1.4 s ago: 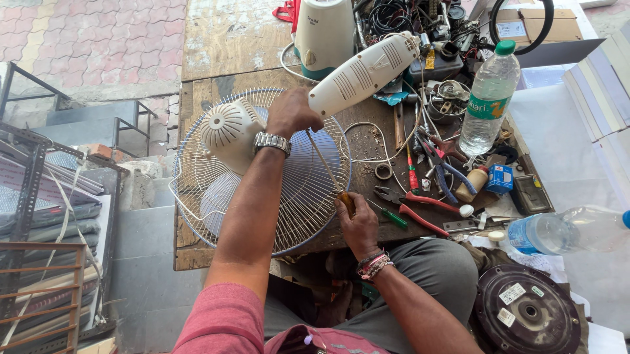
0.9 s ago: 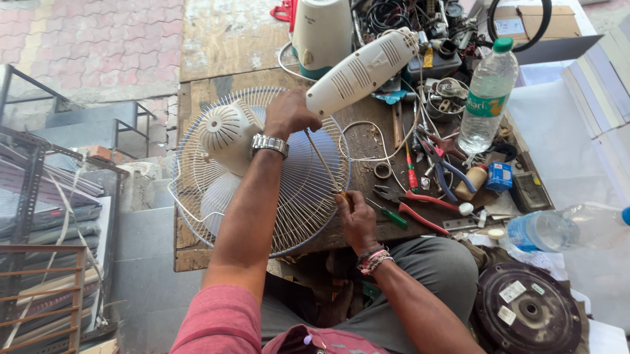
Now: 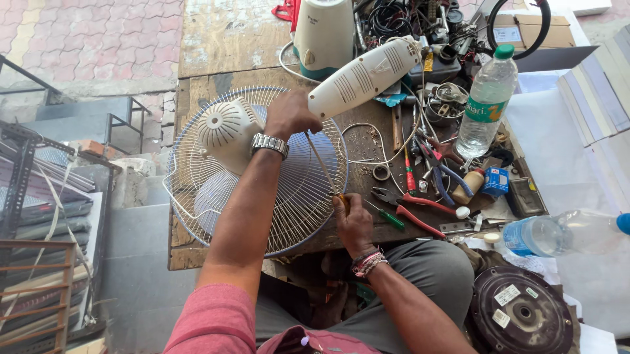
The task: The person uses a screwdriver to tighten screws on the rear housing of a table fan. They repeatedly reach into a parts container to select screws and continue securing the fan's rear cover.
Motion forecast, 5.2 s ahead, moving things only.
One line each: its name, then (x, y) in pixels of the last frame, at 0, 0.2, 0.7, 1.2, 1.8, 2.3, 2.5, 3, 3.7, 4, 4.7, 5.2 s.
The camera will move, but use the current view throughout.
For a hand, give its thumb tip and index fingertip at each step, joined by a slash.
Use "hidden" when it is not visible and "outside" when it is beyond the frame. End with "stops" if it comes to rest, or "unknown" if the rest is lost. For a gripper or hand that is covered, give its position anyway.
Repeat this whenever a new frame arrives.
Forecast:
long screwdriver with amber handle: (331, 179) (329, 178) (329, 179) (329, 181) (327, 182) (330, 185) (329, 182) (326, 181) (329, 181) (326, 180) (326, 183) (346, 195)
right hand: (334, 196)/(343, 199) (334, 194)/(337, 202) (341, 193)/(336, 204) (334, 195)/(338, 207) (341, 193)/(332, 213) (341, 196)/(335, 211) (334, 201)/(342, 201) (329, 200)/(335, 199) (332, 202)/(342, 199) (331, 198)/(339, 196) (340, 197)/(329, 204) (357, 210)/(361, 212)

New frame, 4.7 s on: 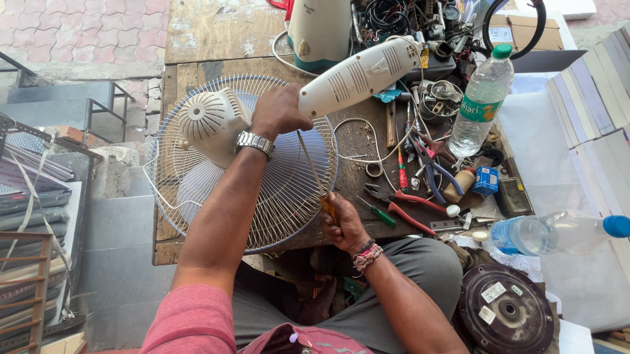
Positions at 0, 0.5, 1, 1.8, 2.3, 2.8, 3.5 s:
long screwdriver with amber handle: (318, 178) (338, 191) (351, 174) stops
left hand: (305, 126)/(297, 103) (306, 128)/(296, 98) (235, 89)/(210, 65) (241, 107)/(228, 96) (243, 108)/(231, 99) (249, 110)/(237, 101) (248, 108)/(237, 99)
right hand: (332, 193)/(321, 200) (348, 207)/(352, 208) (352, 200)/(354, 181) (372, 93)/(365, 90) (372, 97)/(367, 94) (372, 103)/(365, 101) (381, 107)/(383, 99)

